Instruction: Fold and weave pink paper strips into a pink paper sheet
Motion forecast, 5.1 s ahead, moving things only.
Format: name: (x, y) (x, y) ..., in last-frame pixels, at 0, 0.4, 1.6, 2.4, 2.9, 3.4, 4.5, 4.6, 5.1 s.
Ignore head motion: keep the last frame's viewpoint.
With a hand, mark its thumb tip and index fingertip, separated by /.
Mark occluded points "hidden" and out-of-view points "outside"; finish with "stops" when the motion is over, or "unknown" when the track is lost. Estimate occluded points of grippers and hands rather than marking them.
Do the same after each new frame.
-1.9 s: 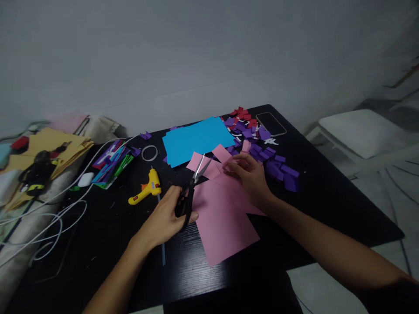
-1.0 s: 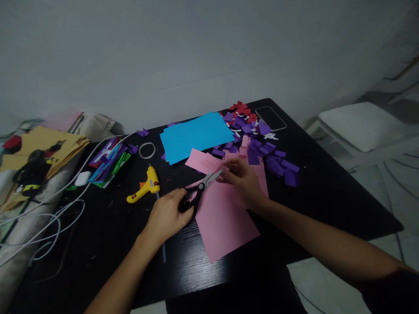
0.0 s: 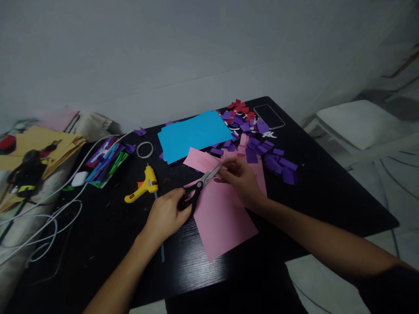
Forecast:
black-handled scissors: (200, 184) (200, 184) (199, 184) (191, 175) (194, 178) stops
small folded pink paper piece: (218, 170) (218, 170) (217, 170) (214, 174) (209, 183) (203, 197) stops
left hand: (186, 203)/(181, 206) (186, 203)/(182, 207) (185, 202)/(183, 206) (183, 193)/(179, 193) (185, 195)/(181, 193) (198, 201)/(200, 195) (197, 199)/(199, 199) (198, 201)/(202, 200) (197, 202)/(199, 197)
right hand: (218, 168)/(222, 167) (217, 169)/(222, 167) (217, 169)/(221, 167) (215, 173)/(218, 170) (209, 190)/(212, 178) (202, 203)/(209, 194) (202, 202)/(200, 196) stops

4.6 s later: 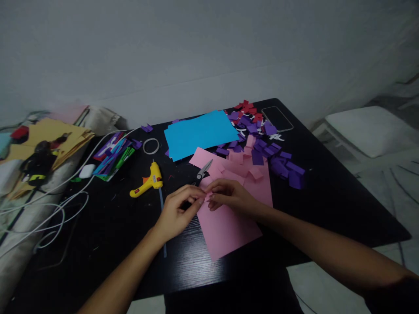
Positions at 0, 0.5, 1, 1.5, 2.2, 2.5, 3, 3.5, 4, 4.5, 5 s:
yellow hot glue gun: (152, 180) (152, 180) (152, 180) (153, 178) (174, 187) (179, 191) (182, 191) (182, 191) (185, 195) stops
small folded pink paper piece: (208, 196) (205, 196) (206, 194) (212, 179) (211, 177) (210, 178) (209, 180) stops
left hand: (202, 199)/(206, 198) (201, 200)/(203, 196) (201, 201)/(201, 190) (149, 186)/(145, 176) (178, 191)/(173, 194) (183, 195)/(177, 202) (186, 196)/(182, 200) (187, 195)/(182, 200) (190, 200)/(188, 201) stops
right hand: (207, 198)/(206, 195) (208, 198)/(208, 195) (208, 200)/(207, 193) (212, 184)/(211, 184) (215, 179)/(217, 179) (214, 181)/(216, 180) (212, 183)/(214, 182) (212, 182)/(215, 181) (212, 182)/(214, 182) stops

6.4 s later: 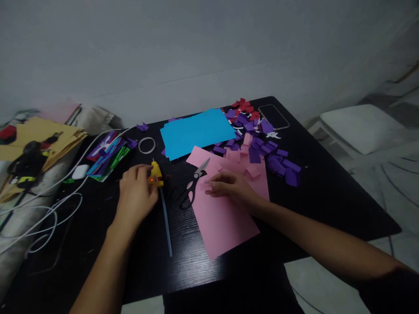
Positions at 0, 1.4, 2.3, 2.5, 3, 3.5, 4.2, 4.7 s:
small folded pink paper piece: (206, 186) (176, 176) (177, 174) hidden hidden hidden (177, 175) hidden
left hand: (152, 182)/(154, 168) (174, 181)/(179, 178) (184, 183)/(182, 175) (185, 183)/(182, 175) (187, 185)/(181, 175) stops
right hand: (209, 184)/(211, 184) (205, 196)/(204, 196) (207, 198)/(204, 199) stops

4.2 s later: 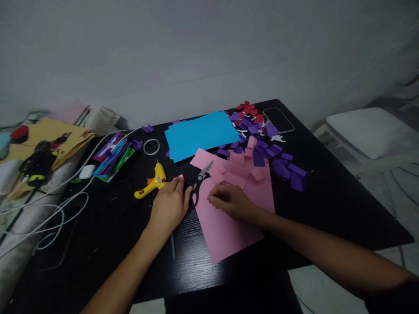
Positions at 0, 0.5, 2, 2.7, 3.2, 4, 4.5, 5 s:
small folded pink paper piece: (181, 176) hidden (182, 176) (181, 177) (181, 177) (205, 193) (206, 200) (206, 197)
left hand: (190, 187)/(185, 177) (192, 188)/(186, 177) (187, 186)/(187, 178) (179, 181)/(179, 178) (178, 179)/(180, 176) (198, 199)/(206, 196) (203, 198)/(201, 202) (202, 200)/(203, 201)

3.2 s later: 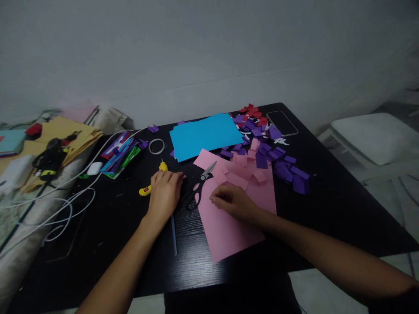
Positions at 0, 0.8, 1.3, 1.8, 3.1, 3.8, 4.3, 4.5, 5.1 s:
small folded pink paper piece: (184, 176) (208, 192) (209, 199) (209, 196) (210, 193) (208, 192) (208, 193) stops
left hand: (182, 178)/(184, 175) (201, 198)/(208, 196) (206, 198)/(203, 202) (205, 200)/(205, 201) (205, 199)/(211, 192) (205, 200)/(208, 191) (205, 196)/(204, 184) (204, 194)/(205, 186) (209, 196)/(205, 201)
right hand: (212, 199)/(213, 204) (208, 199)/(211, 203) (210, 201)/(214, 204) (211, 196)/(214, 200) (210, 201)/(209, 192) (209, 198)/(210, 196) (211, 196)/(215, 202) stops

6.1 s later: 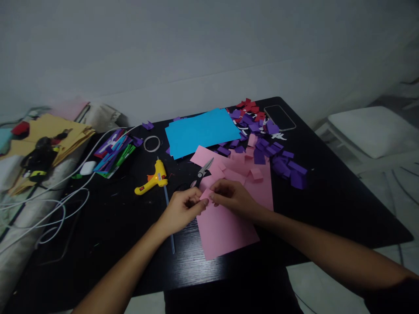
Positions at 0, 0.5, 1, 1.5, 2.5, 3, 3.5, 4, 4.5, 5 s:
black-handled scissors: (200, 175) (200, 175) (200, 175) (200, 175) (200, 175) (197, 177) (194, 181) (194, 182) (191, 168) (191, 170)
small folded pink paper piece: (206, 196) (205, 192) (187, 178) (181, 177) stops
long pink paper strip: (219, 164) (219, 164) (219, 164) (219, 164) (219, 164) (218, 165) (218, 159) (232, 152) (224, 186) (215, 185)
left hand: (208, 200)/(204, 207) (204, 195)/(201, 202) (187, 180)/(184, 189) (180, 178)/(178, 187) (200, 194)/(199, 186) (204, 198)/(204, 183) (197, 191)/(196, 189) (194, 200)/(184, 203) (186, 188)/(183, 191) (190, 190)/(185, 194)
right hand: (208, 196)/(211, 198) (208, 195)/(211, 196) (222, 177)/(219, 176) (221, 180)/(215, 174) (237, 157)/(235, 149) (231, 167)/(226, 167) (231, 164)/(231, 152) (223, 173)/(226, 166) (224, 168)/(227, 163) (228, 158)/(229, 167)

